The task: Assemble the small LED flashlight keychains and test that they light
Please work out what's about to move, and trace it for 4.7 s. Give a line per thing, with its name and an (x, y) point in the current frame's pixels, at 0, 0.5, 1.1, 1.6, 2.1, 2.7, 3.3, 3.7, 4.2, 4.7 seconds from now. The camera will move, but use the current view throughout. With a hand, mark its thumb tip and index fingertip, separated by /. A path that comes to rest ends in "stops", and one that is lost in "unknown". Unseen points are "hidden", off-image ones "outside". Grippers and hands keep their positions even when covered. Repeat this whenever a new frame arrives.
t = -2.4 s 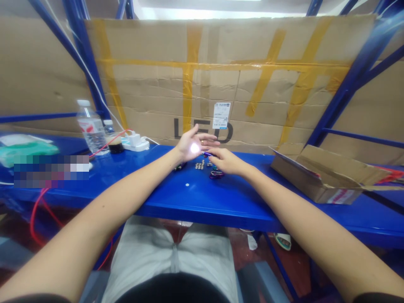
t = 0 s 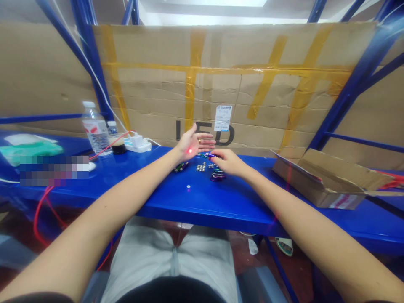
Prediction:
purple LED flashlight keychain: (211, 156) (212, 154) (215, 151) (211, 151) (205, 155) (199, 157) stops
left hand: (196, 122)/(214, 136) (197, 122)/(215, 136) (214, 150)/(214, 148) (207, 151)/(205, 148) (199, 155)/(200, 154) (193, 157)/(194, 158) (189, 156)/(189, 156) (189, 156)/(189, 155) (195, 157)/(198, 151) (195, 157)/(198, 154)
right hand: (211, 158)/(206, 160) (212, 157)/(207, 159) (214, 154)/(212, 153) (216, 157)/(215, 150) (218, 157)/(217, 156) (219, 160)/(215, 160) stops

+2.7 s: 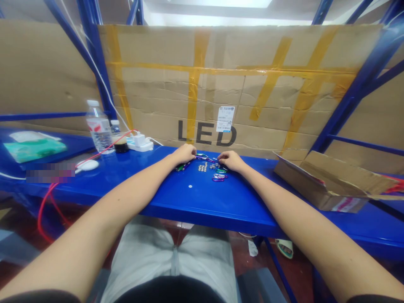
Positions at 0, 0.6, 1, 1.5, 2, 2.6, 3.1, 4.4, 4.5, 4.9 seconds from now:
left hand: (195, 157)/(195, 158) (190, 156)/(191, 156) (191, 156)/(190, 155) (196, 157)/(200, 151) (196, 157)/(199, 154) (195, 157)/(197, 154) (188, 167)/(195, 161) (205, 149)/(214, 149) (199, 154)/(211, 156) (195, 160)/(208, 164)
right hand: (220, 161)/(217, 160) (220, 161)/(217, 161) (219, 161)/(217, 162) (220, 161)/(216, 162) (220, 161)/(216, 162) (220, 161)/(216, 162) (220, 161)/(216, 161) (219, 150)/(217, 157) stops

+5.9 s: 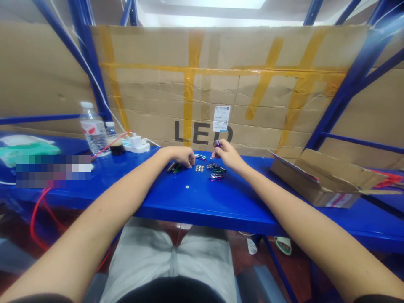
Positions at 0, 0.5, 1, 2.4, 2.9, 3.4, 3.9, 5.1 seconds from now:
purple flashlight barrel: (217, 145) (210, 150) (210, 150) (213, 151) (214, 151) (213, 151) (213, 151) (209, 156)
left hand: (188, 167)/(193, 166) (188, 168)/(190, 168) (189, 168)/(194, 167) (212, 152)/(214, 152) (211, 153)/(214, 152) (210, 151)/(212, 151) (187, 166)/(191, 166) (181, 164)/(185, 164)
right hand: (214, 149)/(214, 148) (208, 155)/(205, 152) (209, 156)/(205, 152) (211, 156)/(209, 152) (212, 155)/(210, 152) (212, 155)/(210, 151) (211, 153)/(210, 150) (207, 161)/(205, 157)

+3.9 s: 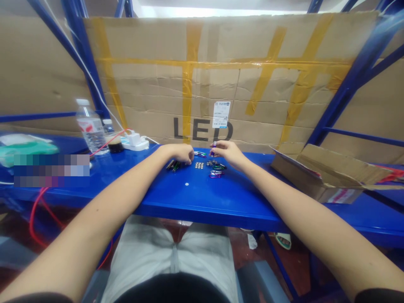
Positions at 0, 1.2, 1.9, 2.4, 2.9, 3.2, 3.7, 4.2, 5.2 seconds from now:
left hand: (187, 164)/(191, 163) (181, 162)/(185, 161) (183, 165)/(186, 163) (201, 152)/(204, 150) (210, 151)/(211, 152) (211, 151)/(212, 153) (205, 148)/(211, 150) (185, 164)/(189, 165) (186, 164)/(191, 164)
right hand: (211, 150)/(210, 147) (207, 158)/(205, 154) (208, 158)/(205, 154) (209, 157)/(207, 154) (209, 157)/(207, 153) (209, 156)/(207, 152) (210, 155)/(208, 152) (210, 154)/(208, 151) (208, 157)/(207, 154)

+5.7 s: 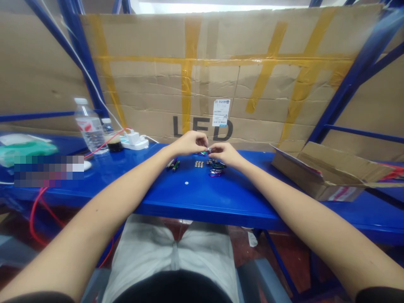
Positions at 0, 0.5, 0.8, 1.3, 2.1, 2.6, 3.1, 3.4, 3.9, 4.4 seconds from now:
purple flashlight barrel: (209, 151) (210, 151) (209, 151) (201, 144) (206, 142) (209, 146) (212, 147) (214, 149) stops
small flashlight end cap: hidden hidden hidden (214, 157) (213, 143) (213, 146) (215, 147) (218, 150) stops
left hand: (205, 150)/(207, 148) (208, 150)/(209, 148) (210, 149)/(209, 148) (203, 138)/(203, 136) (207, 146)/(209, 145) (209, 148)/(210, 148) (211, 146)/(209, 151) (214, 150)/(213, 152) stops
right hand: (209, 156)/(206, 153) (208, 155)/(206, 152) (208, 154)/(206, 152) (215, 157)/(213, 157) (215, 144)/(215, 145) (214, 146)/(215, 145) (216, 148)/(217, 155) (213, 151)/(221, 156) stops

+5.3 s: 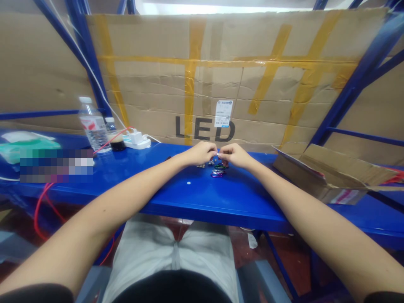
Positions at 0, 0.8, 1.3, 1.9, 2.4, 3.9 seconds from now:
right hand: (214, 157)/(223, 161) (218, 153)/(226, 157) (219, 155)/(225, 158) (222, 155)/(228, 158) (220, 153)/(226, 156) (224, 150)/(229, 150)

